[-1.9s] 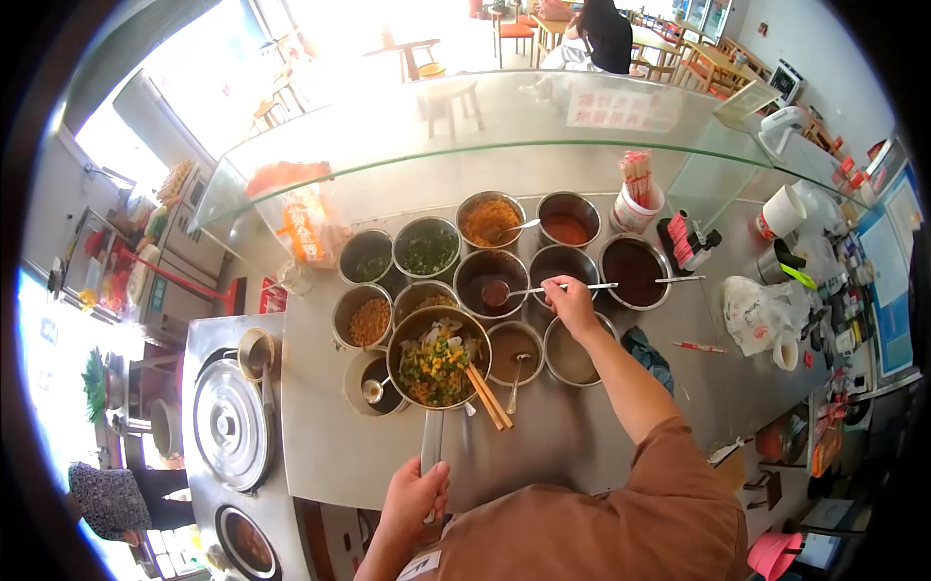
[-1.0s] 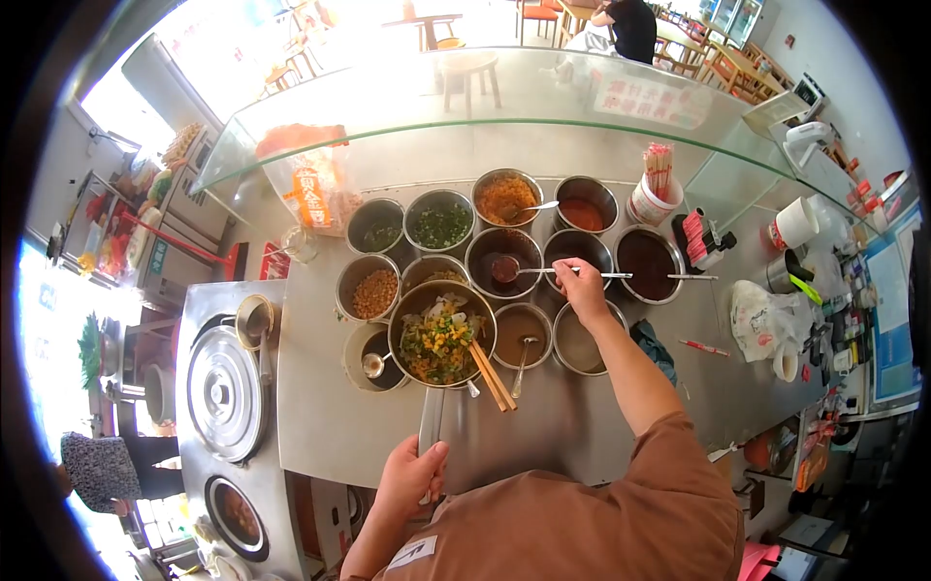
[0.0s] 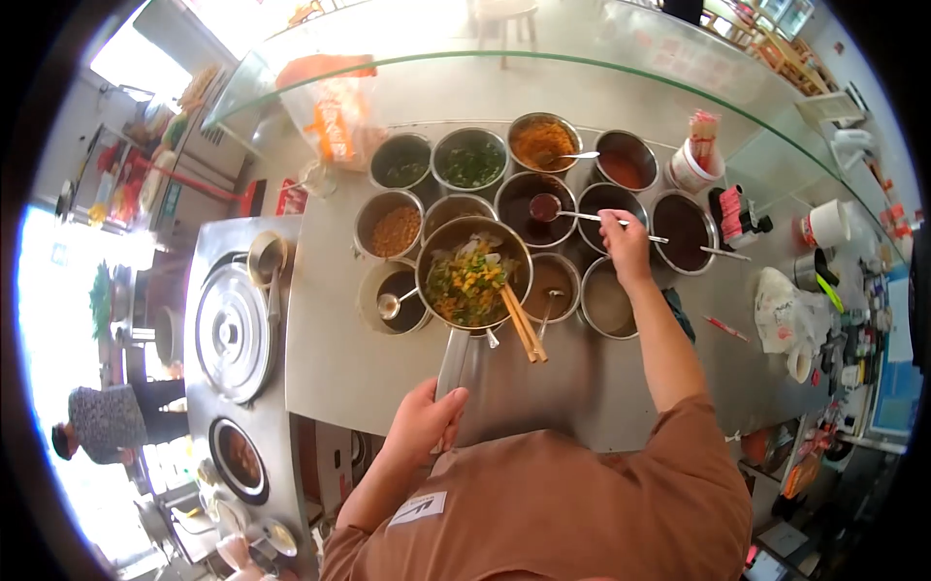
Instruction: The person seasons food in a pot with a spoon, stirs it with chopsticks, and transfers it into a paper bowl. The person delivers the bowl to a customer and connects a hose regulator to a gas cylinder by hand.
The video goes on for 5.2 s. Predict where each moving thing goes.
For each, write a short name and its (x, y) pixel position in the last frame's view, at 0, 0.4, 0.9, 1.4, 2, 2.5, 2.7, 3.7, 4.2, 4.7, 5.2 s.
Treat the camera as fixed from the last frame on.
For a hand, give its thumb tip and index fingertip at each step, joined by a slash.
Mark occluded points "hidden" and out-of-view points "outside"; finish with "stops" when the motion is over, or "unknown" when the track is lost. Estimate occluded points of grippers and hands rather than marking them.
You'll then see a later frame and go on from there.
steel pot with long handle: (473, 275) (481, 270) (479, 264) (489, 261) (440, 363) (515, 460) (549, 472) (642, 440) (630, 450) (615, 458) (603, 459)
pair of wooden chopsticks: (522, 322) (531, 316) (534, 310) (544, 305) (509, 398) (570, 478) (591, 479) (673, 425) (649, 440) (653, 438) (631, 423)
long-handled metal seasoning spoon: (589, 218) (563, 225) (563, 230) (570, 224) (556, 217) stops
left hand: (461, 392)/(455, 404) (470, 382)/(463, 396) (476, 379)/(469, 393) (490, 374)/(482, 388) (470, 482)/(468, 492) (516, 527)/(512, 532) (541, 530)/(535, 534) (637, 497)/(630, 502) (628, 500)/(622, 504) (605, 504)/(599, 505) (580, 510)/(574, 512)
right hand: (604, 214)/(600, 217) (608, 226)/(599, 226) (615, 234)/(602, 230) (630, 225)/(615, 225) (586, 294)/(587, 259) (571, 478)/(568, 470) (583, 483)/(582, 473) (668, 428)/(664, 423) (651, 437)/(644, 436) (649, 439)/(641, 436) (638, 416)/(634, 411)

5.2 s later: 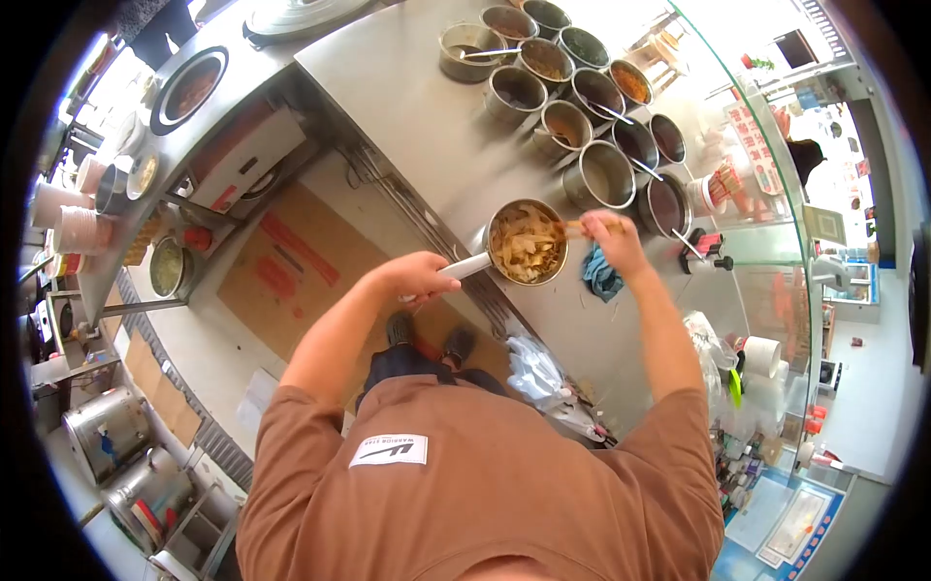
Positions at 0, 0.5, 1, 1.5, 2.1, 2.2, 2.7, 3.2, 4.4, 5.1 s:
steel pot with long handle: (527, 243) (543, 232) (544, 233) (541, 230) (539, 228) (538, 227) (529, 239) (538, 223) stops
pair of wooden chopsticks: (573, 229) (566, 270) (574, 236) (581, 251) (574, 236) (577, 234) (578, 217) (556, 261) (582, 227) (571, 242)
left hand: (457, 291)/(446, 294) (498, 299)/(486, 305) (500, 297)/(487, 304) (496, 294)/(483, 301) (487, 285)/(475, 291) (486, 281)/(473, 288) (462, 286)/(449, 290) (496, 291)/(483, 298) stops
right hand: (586, 220)/(582, 222) (559, 271)/(559, 266) (581, 230)/(576, 229) (580, 250)/(579, 247) (572, 234)/(564, 232) (574, 227)/(568, 226) (582, 211)/(577, 216) (558, 258)/(558, 254) (590, 219)/(581, 220) (575, 237)/(571, 235)

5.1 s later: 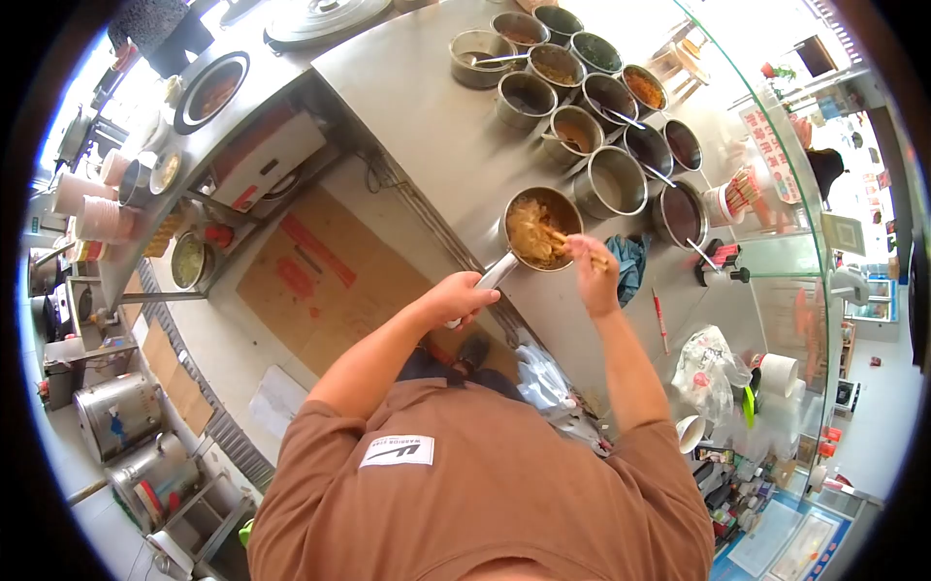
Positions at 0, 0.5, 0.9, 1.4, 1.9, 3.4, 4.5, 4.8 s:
steel pot with long handle: (543, 229) (550, 236) (545, 234) (550, 236) (547, 232) (533, 240) (196, 273) (121, 325)
pair of wooden chopsticks: (573, 247) (582, 258) (596, 274) (568, 289) (588, 244) (582, 254) (255, 236) (127, 292)
left hand: (496, 293)/(485, 300) (501, 302)/(486, 307) (500, 310)/(484, 312) (505, 310)/(492, 312) (499, 298)/(485, 304) (479, 302)/(469, 308) (233, 355)/(240, 360) (160, 379)/(168, 384)
right hand: (577, 242)/(573, 240) (583, 250)/(579, 249) (597, 275)/(597, 271) (559, 288)/(565, 280) (587, 235)/(581, 234) (581, 245)/(575, 249) (249, 221)/(254, 225) (178, 262)/(178, 246)

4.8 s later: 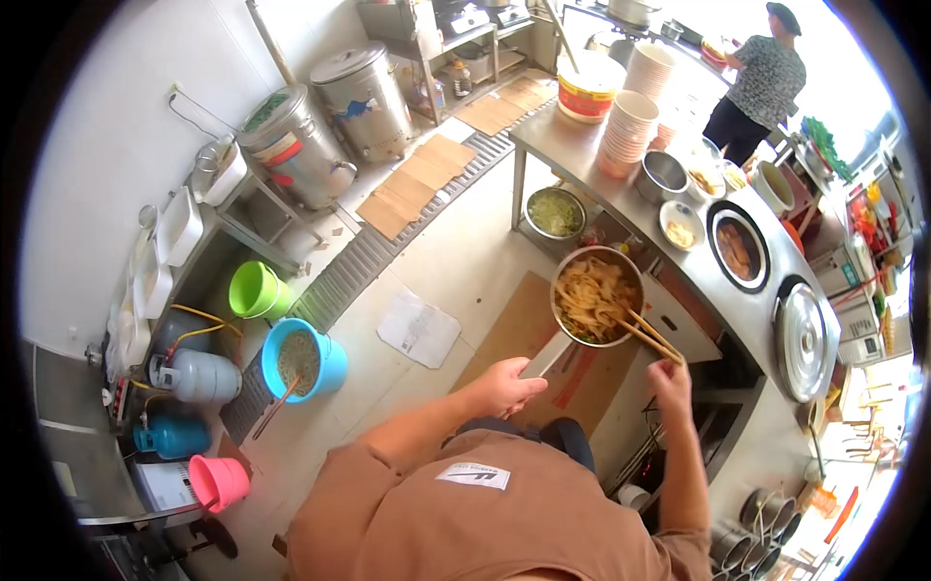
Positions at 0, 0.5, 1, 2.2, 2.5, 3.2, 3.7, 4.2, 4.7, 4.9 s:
steel pot with long handle: (598, 296) (495, 199) (506, 182) (684, 499) (675, 572) outside (685, 572) stops
pair of wooden chopsticks: (650, 336) (552, 194) (559, 177) (667, 538) outside outside outside stops
paper bowl: (655, 57) (655, 57) (653, 50) outside outside stops
left hand: (546, 382)/(537, 385) (519, 286)/(512, 297) (535, 256)/(529, 269) (619, 502)/(613, 499) (622, 576)/(617, 572) (643, 577)/(641, 570) (653, 560)/(650, 552) (658, 552)/(655, 545) (655, 559)/(650, 552) (655, 563)/(653, 555)
right hand: (652, 367)/(660, 351) (659, 73)/(665, 55) (661, 54)/(662, 57) outside outside outside outside outside outside outside

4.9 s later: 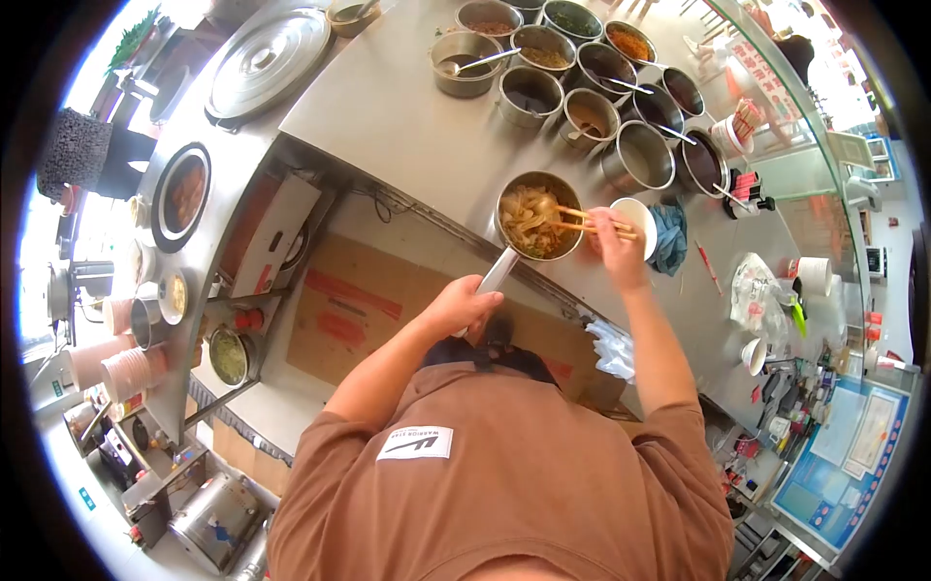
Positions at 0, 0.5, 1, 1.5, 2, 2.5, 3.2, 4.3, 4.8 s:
steel pot with long handle: (538, 216) (539, 215) (539, 211) (542, 210) (552, 224) (541, 204) (604, 206) (632, 200) (642, 209)
pair of wooden chopsticks: (591, 222) (598, 235) (586, 230) (579, 235) (570, 212) (572, 223) (667, 263) (688, 261) (696, 238)
left hand: (502, 295)/(490, 301) (501, 296)/(488, 302) (500, 291)/(486, 297) (503, 288)/(490, 296) (494, 287)/(478, 291) (502, 283)/(488, 289) (538, 301)/(525, 303) (598, 303)/(581, 300) (599, 307)/(588, 298)
right hand: (597, 220)/(589, 216) (602, 228)/(593, 227) (590, 225)/(586, 222) (583, 224)/(577, 221) (558, 208)/(558, 205) (580, 212)/(575, 208) (690, 270)/(678, 257) (706, 255)/(694, 256) (700, 226)/(693, 229)

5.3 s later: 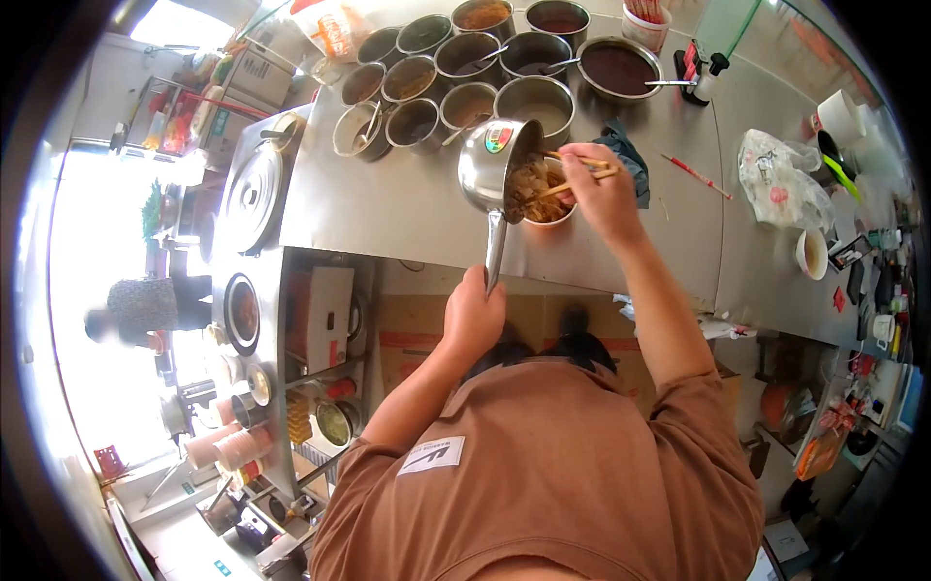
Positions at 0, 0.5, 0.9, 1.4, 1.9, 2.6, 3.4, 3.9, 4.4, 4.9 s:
steel pot with long handle: (500, 170) (505, 167) (505, 166) (506, 166) (511, 162) (520, 170) (516, 158) (516, 168) (517, 168) (522, 162)
pair of wooden chopsticks: (576, 171) (592, 182) (584, 180) (587, 183) (589, 216) (590, 223) (592, 221) (584, 220) stops
left hand: (499, 285)/(488, 279) (503, 283)/(491, 279) (505, 284)/(492, 276) (508, 287)/(493, 281) (511, 284)/(500, 279) (515, 297)/(500, 282) (521, 282)/(507, 277) (517, 295)/(502, 282) (518, 292)/(502, 279) (516, 288)/(501, 273)
right hand: (568, 158)/(563, 163) (599, 164)/(596, 173) (576, 169)/(568, 171) (607, 174)/(596, 175) (600, 214)/(587, 213) (593, 227)/(578, 218) (616, 218)/(599, 214) (598, 219)/(584, 214) (613, 212)/(604, 212) (596, 212)/(583, 207)

